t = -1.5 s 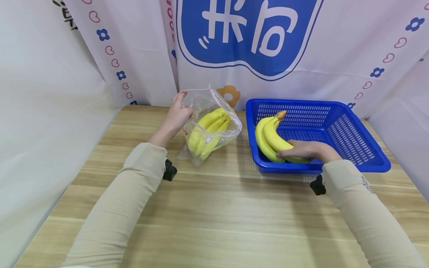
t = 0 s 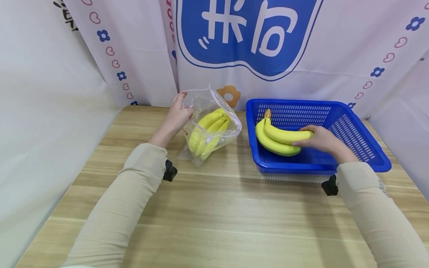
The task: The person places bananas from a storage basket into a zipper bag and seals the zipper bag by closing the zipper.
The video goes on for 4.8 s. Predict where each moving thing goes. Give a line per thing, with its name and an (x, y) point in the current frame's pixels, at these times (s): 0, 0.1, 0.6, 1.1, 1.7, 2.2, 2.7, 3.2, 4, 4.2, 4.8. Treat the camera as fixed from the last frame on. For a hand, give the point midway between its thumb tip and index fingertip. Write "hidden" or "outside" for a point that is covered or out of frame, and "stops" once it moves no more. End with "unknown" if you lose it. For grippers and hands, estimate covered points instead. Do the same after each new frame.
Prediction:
bunch of yellow bananas: (280, 138) (280, 137) (280, 138) (280, 137) (282, 136) (282, 135) (284, 135) (286, 133) (283, 102) (273, 96) (239, 98)
right hand: (290, 137) (293, 136) (296, 129) (302, 125) (301, 120) (294, 120) (303, 114) (308, 113) (309, 82) (301, 75) (261, 73)

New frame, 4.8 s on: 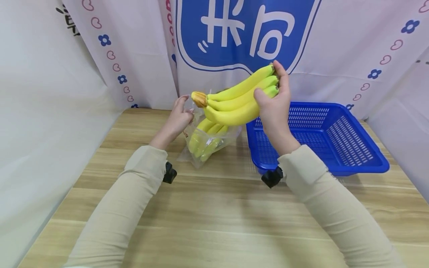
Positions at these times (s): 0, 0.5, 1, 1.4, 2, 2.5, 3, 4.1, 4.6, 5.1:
clear zipper bag: (209, 134) (210, 135) (210, 134) (211, 136) (205, 135) (204, 130) (206, 126) (212, 123) (212, 127) (207, 125)
bunch of yellow bananas: (238, 100) (233, 108) (227, 118) (226, 122) (222, 116) (216, 117) (213, 120) (214, 126) (216, 132) (211, 128)
bunch of yellow bananas: (206, 137) (206, 137) (206, 137) (206, 137) (195, 148) (190, 144) (189, 143) (192, 145) (198, 147) (192, 141)
left hand: (185, 107) (191, 108) (199, 108) (202, 110) (194, 105) (195, 100) (199, 97) (201, 95) (206, 98) (191, 100)
right hand: (259, 76) (240, 85) (227, 96) (230, 105) (230, 105) (226, 108) (220, 108) (228, 97) (230, 100) (238, 96)

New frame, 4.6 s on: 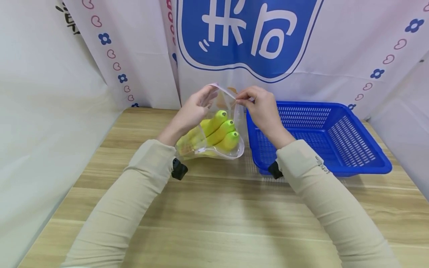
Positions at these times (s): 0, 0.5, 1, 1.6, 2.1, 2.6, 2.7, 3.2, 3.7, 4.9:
clear zipper bag: (213, 127) (208, 125) (209, 124) (212, 117) (211, 115) (209, 115) (209, 114) (214, 112) (214, 118) (216, 119)
bunch of yellow bananas: (217, 132) (212, 128) (212, 126) (214, 119) (213, 118) (212, 118) (212, 118) (218, 119) (216, 125) (222, 132)
bunch of yellow bananas: (198, 147) (193, 141) (194, 140) (202, 131) (205, 132) (205, 137) (205, 136) (211, 137) (209, 146) (214, 149)
left hand: (206, 97) (191, 100) (193, 105) (174, 107) (171, 97) (167, 89) (169, 89) (170, 97) (171, 91) (185, 89)
right hand: (231, 100) (239, 96) (241, 97) (245, 95) (246, 93) (244, 88) (245, 87) (253, 87) (256, 89) (200, 86)

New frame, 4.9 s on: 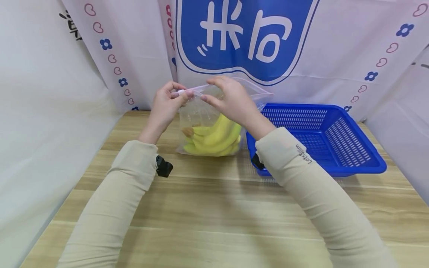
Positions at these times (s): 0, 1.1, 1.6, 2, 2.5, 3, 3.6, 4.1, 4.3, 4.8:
left hand: (184, 92) (189, 95) (191, 95) (191, 95) (191, 95) (196, 94) (193, 91) (196, 93) (199, 95) (200, 95)
right hand: (198, 89) (201, 97) (193, 95) (195, 97) (200, 96) (200, 95) (205, 94) (208, 96) stops

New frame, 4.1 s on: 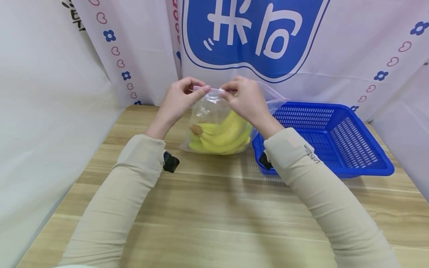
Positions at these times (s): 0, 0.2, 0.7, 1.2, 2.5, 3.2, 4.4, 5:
right hand: (215, 92) (213, 93) (213, 94) (217, 95) (225, 96) (225, 95) (227, 97) (228, 96)

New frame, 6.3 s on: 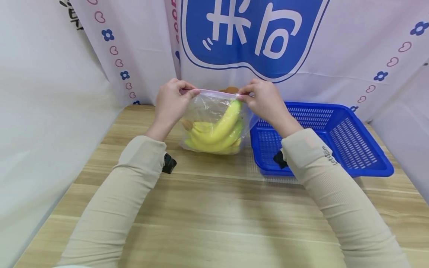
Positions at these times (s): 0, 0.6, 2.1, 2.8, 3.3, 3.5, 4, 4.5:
clear zipper bag: (216, 121) (215, 121) (214, 121) (213, 125) (212, 126) (212, 126) (211, 125) (204, 123)
bunch of yellow bananas: (221, 129) (221, 129) (221, 129) (213, 128) (212, 129) (211, 129) (210, 130) (204, 124)
left hand: (192, 91) (186, 92) (181, 94) (186, 105) (184, 113) (186, 114) (186, 121) (179, 117)
right hand: (232, 97) (241, 96) (257, 100) (241, 107) (234, 111) (230, 112) (228, 113) (221, 111)

